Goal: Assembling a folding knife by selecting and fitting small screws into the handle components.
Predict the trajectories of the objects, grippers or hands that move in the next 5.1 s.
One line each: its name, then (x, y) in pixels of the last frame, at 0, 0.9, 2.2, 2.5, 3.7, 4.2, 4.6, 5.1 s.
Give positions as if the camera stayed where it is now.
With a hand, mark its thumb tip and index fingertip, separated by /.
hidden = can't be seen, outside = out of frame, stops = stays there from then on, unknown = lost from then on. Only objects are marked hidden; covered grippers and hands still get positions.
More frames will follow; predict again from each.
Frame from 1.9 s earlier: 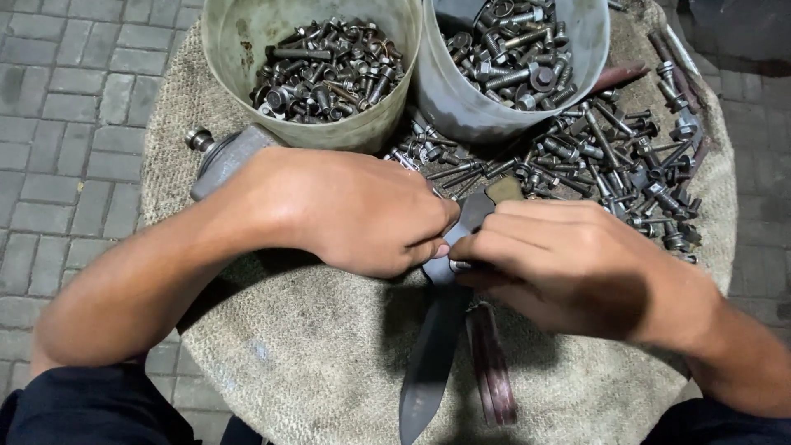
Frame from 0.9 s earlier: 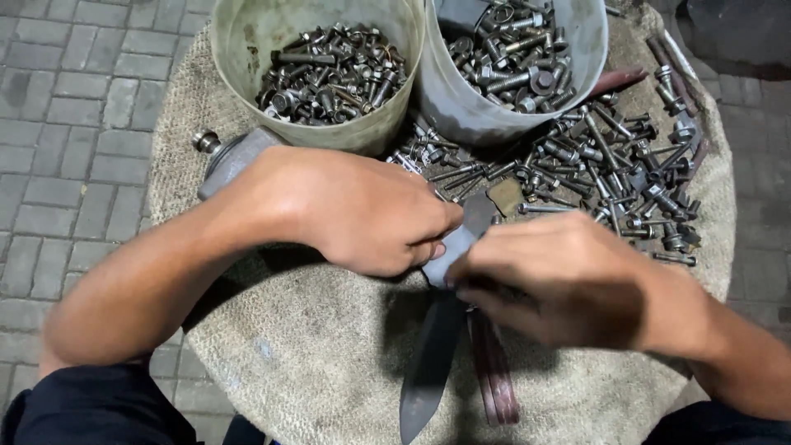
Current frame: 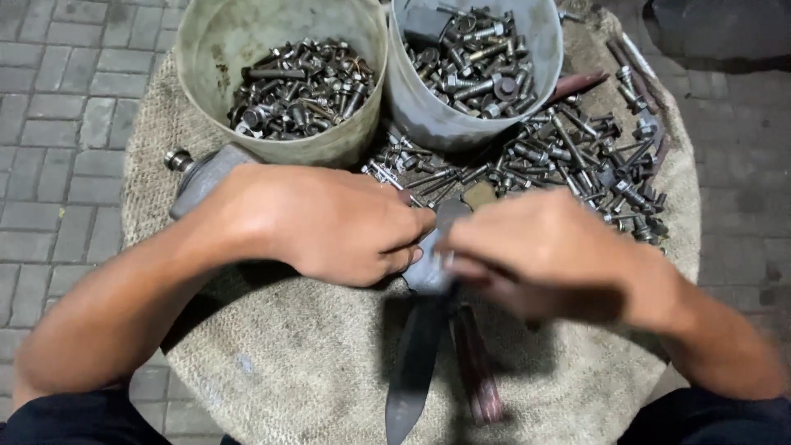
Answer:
small gray sandpaper piece: (426, 263) (425, 257) (423, 260) (425, 259) (425, 262) (428, 265) (426, 261) (413, 239)
short silver bolt: (447, 260) (447, 253) (445, 254) (444, 251) (440, 241) (441, 242) (466, 209) (496, 170)
left hand: (395, 254)/(387, 266) (400, 248)/(403, 264) (389, 254)/(375, 268) (395, 254)/(370, 263) (408, 254)/(377, 263) (414, 255)/(374, 265) (402, 257)/(371, 266) (397, 229)/(355, 241)
right hand: (457, 249)/(470, 279) (444, 257)/(467, 269) (449, 252)/(462, 270) (438, 284)/(443, 292) (441, 248)/(463, 243) (443, 242)/(465, 237) (443, 307)/(431, 300) (498, 176)/(507, 154)

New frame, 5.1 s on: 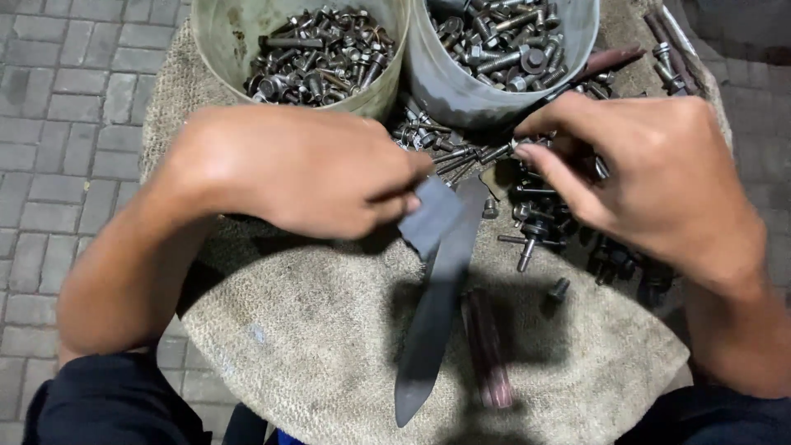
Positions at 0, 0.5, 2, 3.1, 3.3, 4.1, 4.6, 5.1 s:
small gray sandpaper piece: (429, 216) (415, 215) (470, 211) (459, 236) (463, 235) (462, 235) (451, 246) (459, 235)
short silver bolt: (519, 147) (495, 180) hidden hidden hidden (478, 223) (465, 238) (489, 254)
left hand: (413, 205)/(369, 216) (372, 198)/(394, 164) (463, 210)/(419, 203) (453, 229)/(400, 226) (451, 228)/(395, 231) (443, 218)/(402, 230) (448, 233)/(373, 241) (454, 229)/(386, 235)
right hand: (520, 153)/(532, 130) (504, 181)/(493, 153) (488, 253)/(484, 237) (480, 247)/(484, 239) (499, 281)/(530, 265) (485, 232)/(487, 215) (465, 251)/(474, 230) (491, 262)/(513, 257)

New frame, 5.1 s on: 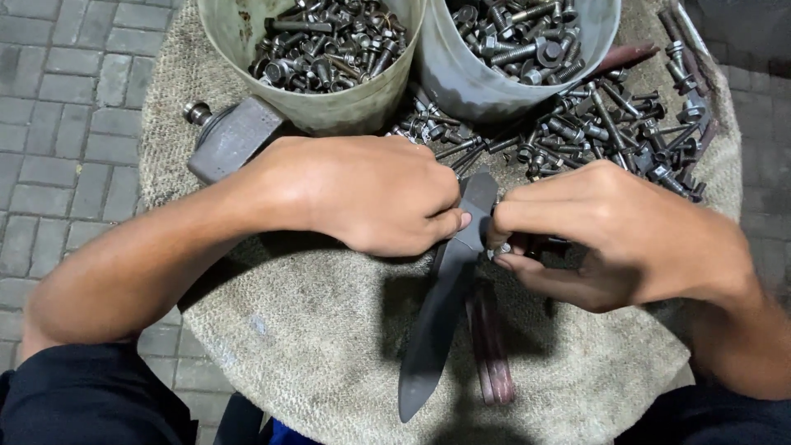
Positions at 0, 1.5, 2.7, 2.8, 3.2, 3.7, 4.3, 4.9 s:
short silver bolt: (499, 250) (482, 204) (472, 233) (471, 217) (473, 221) (478, 211) (482, 209) (472, 226)
left hand: (465, 223)/(394, 227) (460, 230)/(385, 234) (439, 229)/(388, 244) (444, 229)/(391, 247) (447, 226)/(393, 235) (453, 226)/(389, 240) (456, 228)/(385, 244) (445, 214)/(391, 227)
right hand: (501, 257)/(525, 254) (488, 211)/(489, 197) (485, 244)/(479, 238) (477, 221)/(475, 219) (481, 225)/(465, 218) (481, 217)/(483, 214) (487, 211)/(496, 207) (469, 237)/(496, 224)

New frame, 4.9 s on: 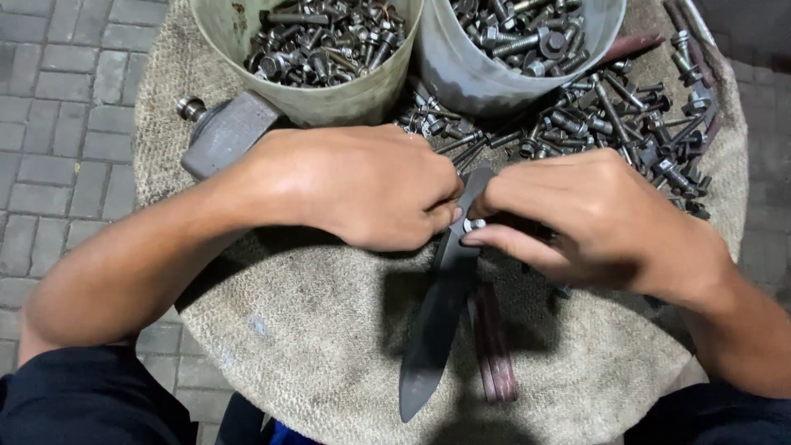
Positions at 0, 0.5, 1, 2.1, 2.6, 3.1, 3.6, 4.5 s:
short silver bolt: (475, 224) (473, 230) (476, 234) (474, 220) (481, 203) (478, 207) (488, 194) (473, 224)
left hand: (447, 212)/(391, 226) (446, 212)/(393, 231) (444, 211)/(406, 235) (452, 209)/(471, 217) (452, 211)/(430, 227) (443, 207)/(435, 228) (451, 217)/(423, 239) (440, 212)/(433, 240)
right hand: (472, 235)/(500, 222) (477, 234)/(501, 230) (485, 237)/(501, 251) (475, 229)/(496, 216) (485, 207)/(509, 202) (480, 213)/(503, 214) (490, 200)/(502, 197) (474, 229)/(498, 242)

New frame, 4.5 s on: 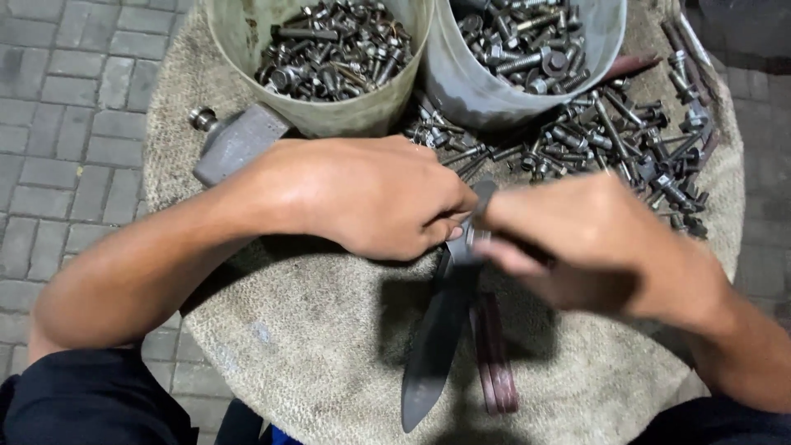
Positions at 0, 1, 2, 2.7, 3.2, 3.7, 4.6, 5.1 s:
short silver bolt: (477, 235) (481, 234) (483, 223) (477, 244) (473, 255) (471, 261) (472, 232) (475, 225)
left hand: (446, 223)/(437, 250) (450, 222)/(437, 247) (458, 226)/(432, 248) (445, 224)/(439, 250) (443, 229)/(428, 260) (448, 228)/(421, 254) (441, 231)/(408, 263) (448, 228)/(400, 249)
right hand: (478, 240)/(502, 254) (482, 244)/(505, 237) (486, 224)/(523, 225) (478, 255)/(491, 254) (476, 260)/(487, 260) (479, 260)/(492, 265) (474, 237)/(498, 239) (477, 231)/(500, 227)

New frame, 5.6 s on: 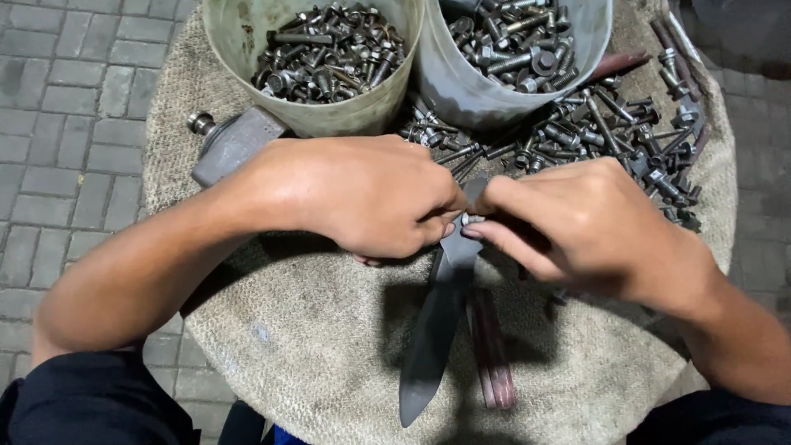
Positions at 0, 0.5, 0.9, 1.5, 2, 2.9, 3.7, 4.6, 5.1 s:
short silver bolt: (472, 220) (468, 228) (463, 254) (466, 241) (466, 243) (467, 217) (468, 225) (468, 248) (477, 238)
left hand: (445, 223)/(406, 242) (434, 224)/(409, 258) (436, 224)/(404, 251) (431, 225)/(405, 257) (428, 228)/(402, 257) (429, 223)/(397, 249) (437, 226)/(400, 249) (438, 229)/(404, 249) (446, 231)/(420, 238)
right hand: (473, 225)/(504, 217) (470, 235)/(488, 229) (470, 250)/(469, 258) (466, 247)/(486, 244) (466, 250)/(489, 249) (470, 224)/(487, 218) (469, 235)/(491, 220) (467, 257)/(493, 256) (484, 247)/(506, 230)

